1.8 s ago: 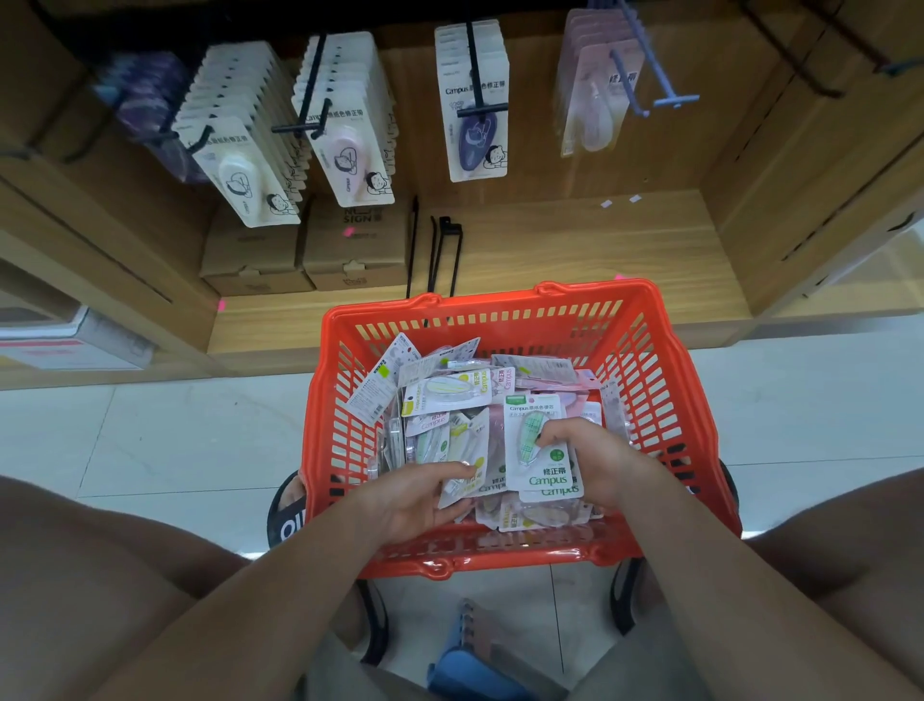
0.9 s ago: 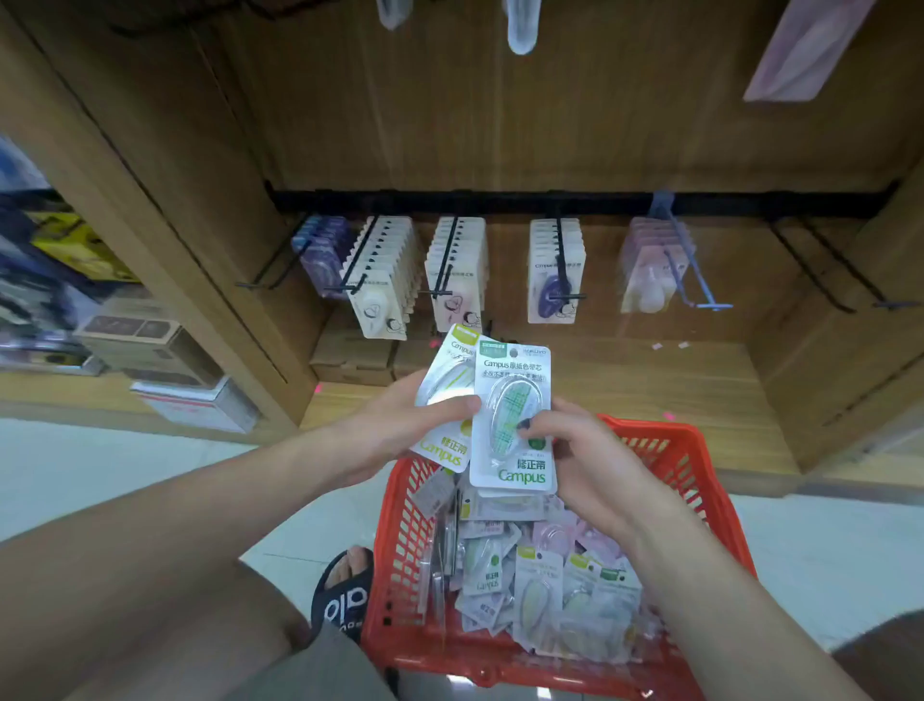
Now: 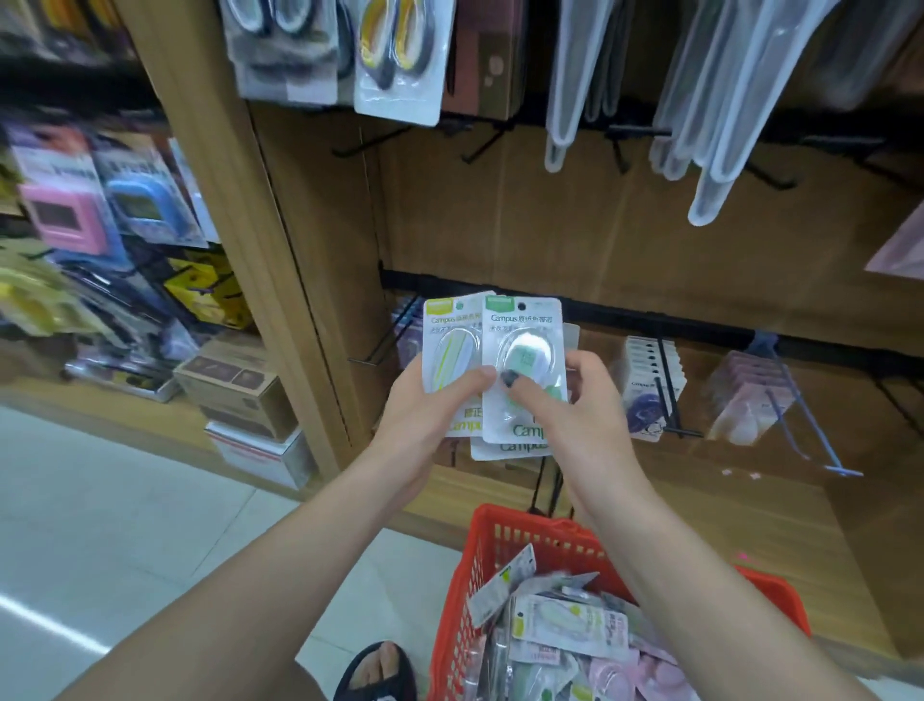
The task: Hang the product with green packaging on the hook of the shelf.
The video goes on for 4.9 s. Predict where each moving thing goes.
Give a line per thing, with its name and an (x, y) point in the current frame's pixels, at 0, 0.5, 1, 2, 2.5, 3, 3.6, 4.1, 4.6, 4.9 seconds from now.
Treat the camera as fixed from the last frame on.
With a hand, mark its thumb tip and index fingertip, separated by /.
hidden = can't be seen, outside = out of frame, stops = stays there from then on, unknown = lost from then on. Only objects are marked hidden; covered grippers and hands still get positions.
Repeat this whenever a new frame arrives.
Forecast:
green Campus correction tape pack: (523, 370) (504, 306) (496, 264) (493, 182) (487, 174) (487, 174) (487, 174) hidden hidden hidden
green Campus correction tape pack: (511, 447) (467, 368) (448, 319) (442, 306) (446, 304) (472, 309) (465, 224) (489, 185) (504, 176) (504, 176)
green Campus correction tape pack: hidden hidden (419, 240) (416, 238) (431, 241) (425, 277) (410, 238) (426, 243) (443, 248) (454, 251)
yellow Campus correction tape pack: (453, 361) (420, 310) (389, 295) (387, 290) (396, 291) (384, 299) (403, 306) (412, 308) (447, 307) (482, 308)
left hand: (492, 374)/(483, 344) (462, 325)/(450, 300) (432, 305)/(412, 282) (425, 297)/(397, 273) (433, 301)/(418, 277) (422, 312)/(404, 284) (438, 324)/(409, 280) (440, 322)/(405, 291) (474, 323)/(435, 289) (499, 329)/(461, 284)
right hand: (508, 373)/(530, 352) (493, 311)/(513, 303) (497, 276)/(509, 264) (483, 183)/(499, 200) (433, 311)/(441, 305) (481, 319)/(475, 298) (470, 239)/(467, 216) (488, 187)/(504, 201) (475, 248)/(479, 279) (481, 306)/(487, 306)

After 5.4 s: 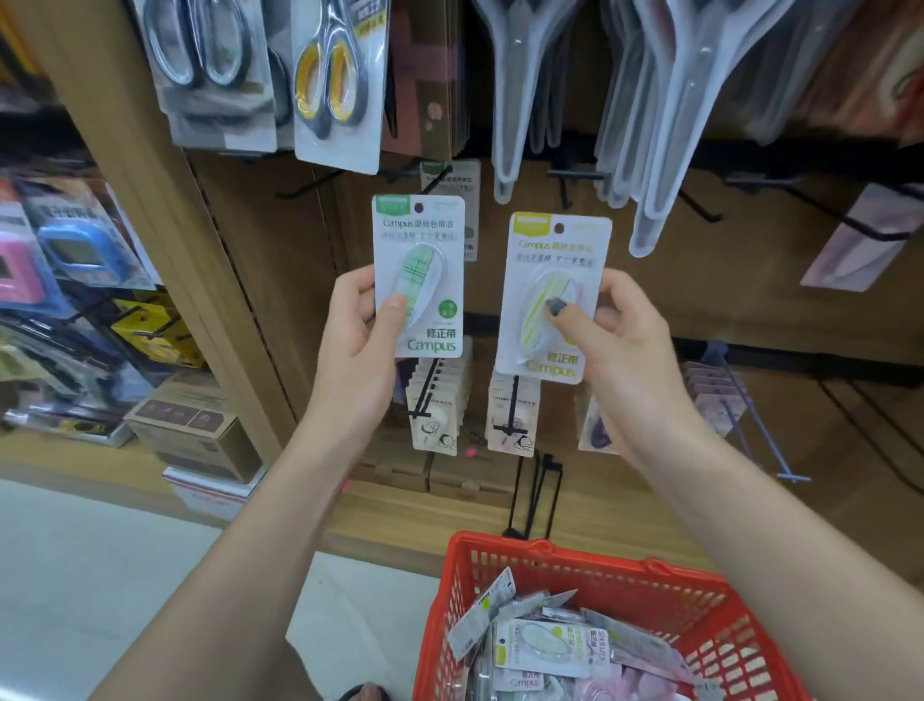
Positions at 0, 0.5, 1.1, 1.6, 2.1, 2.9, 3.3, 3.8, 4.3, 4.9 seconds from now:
green Campus correction tape pack: (417, 276) (408, 268) (404, 258) (405, 261) (426, 251) (444, 215) stops
yellow Campus correction tape pack: (552, 298) (556, 285) (558, 273) (564, 276) (558, 250) (550, 216) stops
left hand: (394, 298)/(396, 276) (381, 275)/(389, 265) (379, 253)/(384, 245) (378, 254)/(386, 247) (409, 259)/(409, 247) (442, 270)/(415, 267) (575, 576)/(577, 569) outside/(570, 688) outside/(577, 695) outside
right hand: (557, 307)/(555, 286) (558, 272)/(558, 270) (566, 254)/(556, 263) (568, 247)/(571, 270) (553, 247)/(552, 256) (567, 288)/(587, 297) (639, 554)/(645, 551) outside outside outside

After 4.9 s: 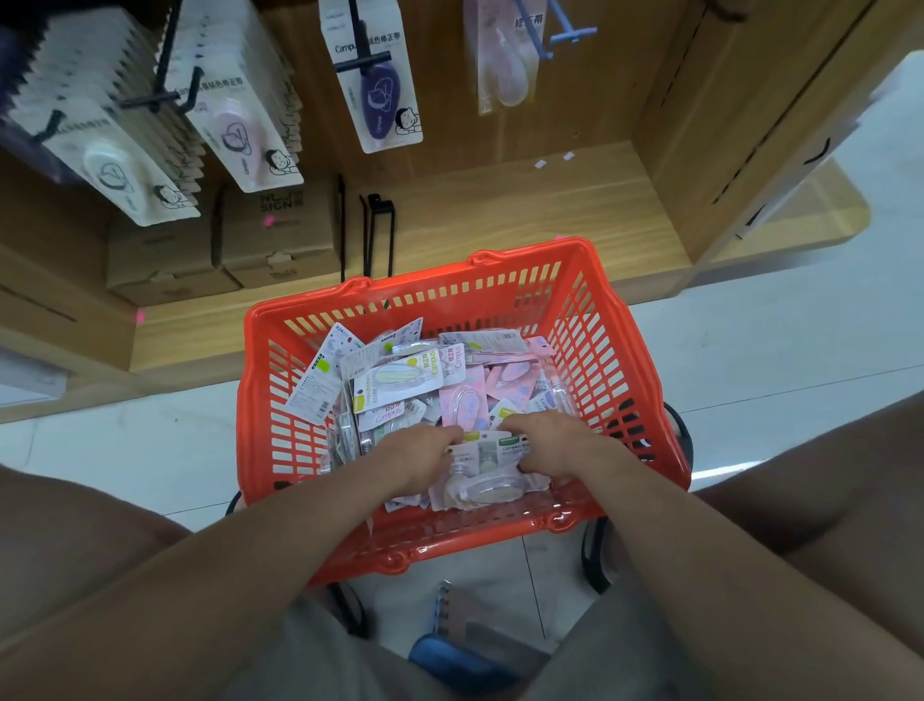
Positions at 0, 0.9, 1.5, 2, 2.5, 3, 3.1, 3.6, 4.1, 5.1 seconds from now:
yellow Campus correction tape pack: (491, 487) (491, 480) (452, 379) (382, 316) (265, 189) (226, 95) (227, 78) outside (126, 1) outside
yellow Campus correction tape pack: hidden hidden hidden hidden hidden hidden hidden (9, 9) outside outside
green Campus correction tape pack: (505, 451) (505, 444) (479, 435) (432, 395) (353, 303) (332, 242) (332, 225) (338, 130) (184, 169) outside
yellow Campus correction tape pack: (459, 460) (436, 449) (415, 439) (340, 398) (229, 313) (212, 250) (217, 234) (139, 181) (130, 258) outside
left hand: (450, 451)/(456, 444) (464, 492)/(464, 451) (424, 376)/(433, 353) (338, 296)/(364, 286) (218, 180)/(234, 199) (218, 153)/(198, 150) (246, 188)/(204, 158) (196, 157)/(143, 95) (192, 142)/(207, 122) outside
right hand: (524, 459)/(501, 429) (518, 448)/(497, 441) (497, 377)/(475, 365) (444, 317)/(416, 304) (351, 210)/(342, 206) (315, 167)/(294, 141) (315, 153)/(295, 127) (355, 30)/outside (241, 81)/(207, 45) unknown

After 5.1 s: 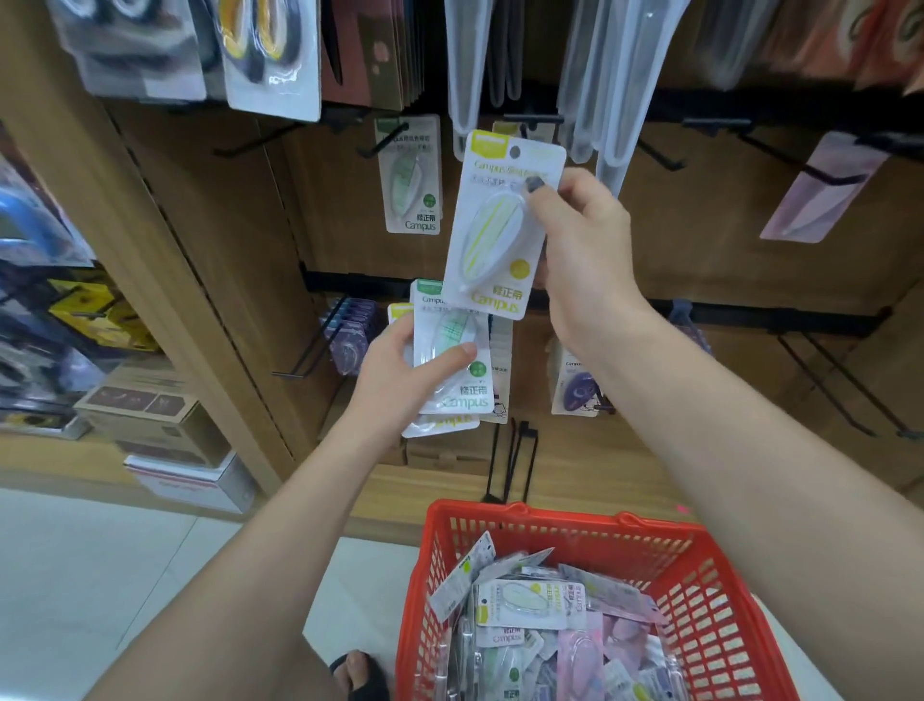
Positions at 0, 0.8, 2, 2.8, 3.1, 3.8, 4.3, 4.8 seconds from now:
yellow Campus correction tape pack: (500, 227) (513, 188) (511, 162) hidden hidden hidden hidden hidden
yellow Campus correction tape pack: (409, 422) (406, 399) (503, 280) (512, 202) (516, 184) (504, 128) stops
green Campus correction tape pack: (453, 348) (439, 327) (414, 307) (442, 321) (434, 314) (444, 309) (426, 298) (373, 221)
yellow Campus correction tape pack: (440, 421) (443, 401) (432, 384) (440, 394) (435, 389) (428, 385) (480, 327) (519, 238)
left hand: (468, 346)/(462, 319) (448, 323)/(443, 298) (423, 307)/(418, 276) (456, 318)/(419, 273) (446, 311)/(409, 268) (458, 307)/(412, 266) (434, 302)/(406, 265) (382, 226)/(332, 158)
right hand: (528, 195)/(519, 208) (540, 155)/(545, 156) (540, 300)/(519, 288) (544, 228)/(531, 224) (553, 201)/(540, 201) (447, 295)/(435, 299) (466, 322)/(454, 298) (517, 237)/(520, 219)

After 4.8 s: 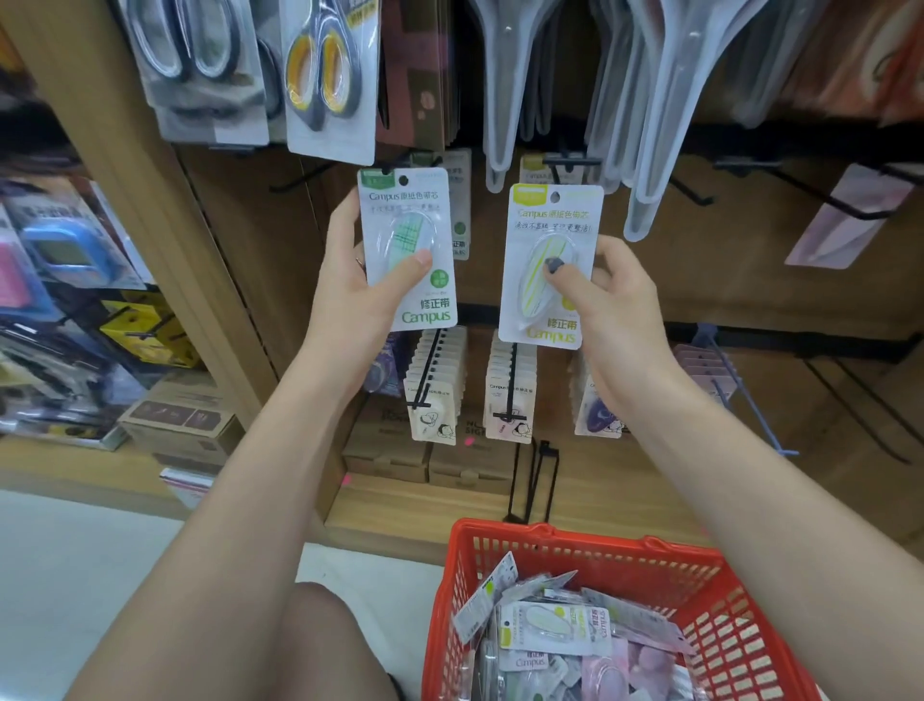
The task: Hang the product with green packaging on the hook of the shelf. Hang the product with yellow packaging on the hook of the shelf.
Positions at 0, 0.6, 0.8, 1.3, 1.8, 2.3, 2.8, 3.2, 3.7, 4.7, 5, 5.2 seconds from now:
green Campus correction tape pack: (409, 249) (414, 251) (417, 245) (424, 238) (437, 214) stops
yellow Campus correction tape pack: (549, 266) (546, 264) (554, 265) (553, 263) (548, 216) (538, 226) stops
yellow Campus correction tape pack: (547, 627) (547, 627) (547, 627) (547, 627) (547, 627) (547, 627) (547, 627) (547, 627) (549, 624) (555, 657) (558, 657) (561, 652)
left hand: (424, 257)/(379, 195) (425, 247)/(394, 195) (429, 243)/(403, 194) (433, 237)/(405, 197) (445, 219)/(431, 200) (455, 263)/(410, 229) (563, 635)/(554, 596) (535, 685)/(533, 610) (531, 673)/(530, 606) (544, 668)/(535, 620) (545, 664)/(534, 644) (555, 653)/(549, 621)
right hand: (552, 268)/(555, 251) (549, 260)/(550, 254) (558, 251)/(561, 249) (558, 244)/(561, 242) (550, 209)/(556, 233) (578, 307)/(599, 299) (636, 608)/(636, 597) outside/(657, 700) outside outside outside outside

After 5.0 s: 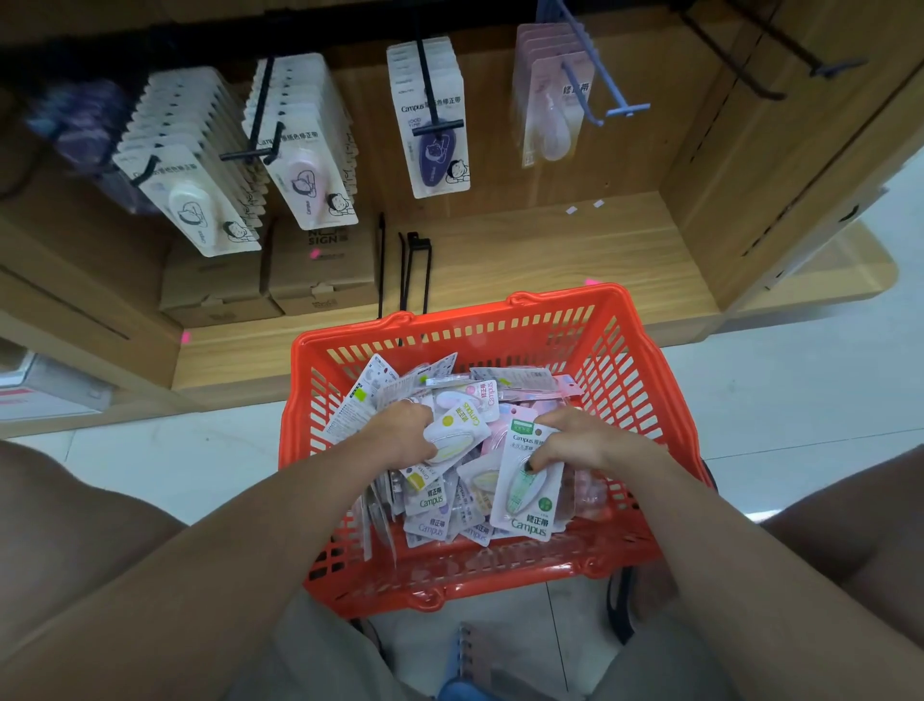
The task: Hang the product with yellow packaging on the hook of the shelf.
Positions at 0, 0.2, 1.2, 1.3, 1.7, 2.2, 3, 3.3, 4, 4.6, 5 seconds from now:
yellow Campus correction tape pack: (449, 435) (450, 430) (454, 422) (453, 424) (456, 426) (444, 409) (386, 415) (357, 418) (296, 288) (231, 344) (142, 369)
green Campus correction tape pack: (528, 478) (525, 477) (518, 472) (517, 474) (522, 470) (526, 454) (425, 347) (359, 335) (318, 317) (261, 279) (168, 307)
yellow Campus correction tape pack: (484, 478) (479, 473) (474, 464) (473, 467) (483, 465) (465, 472) (425, 422) (400, 408) (362, 401) (297, 368) (217, 383)
purple correction tape pack: hidden hidden (452, 382) (440, 381) (439, 388) (429, 360) (368, 334) (295, 321) (251, 307) (134, 287) (49, 304)
left hand: (431, 444)/(421, 431) (437, 433)/(432, 407) (440, 427)/(431, 419) (436, 431)/(423, 426) (449, 442)/(417, 430) (435, 404)/(421, 405) (420, 394)/(420, 360) (348, 384)/(361, 340) (319, 363)/(313, 327) (151, 288)/(174, 314) (56, 333)/outside
right hand: (532, 468)/(531, 458) (535, 467)/(525, 455) (529, 459)/(517, 446) (530, 463)/(517, 449) (538, 460)/(523, 446) (539, 433)/(503, 416) (456, 344)/(449, 325) (385, 335)/(383, 312) (334, 307)/(321, 319) (265, 284)/(251, 277) (170, 303)/(166, 300)

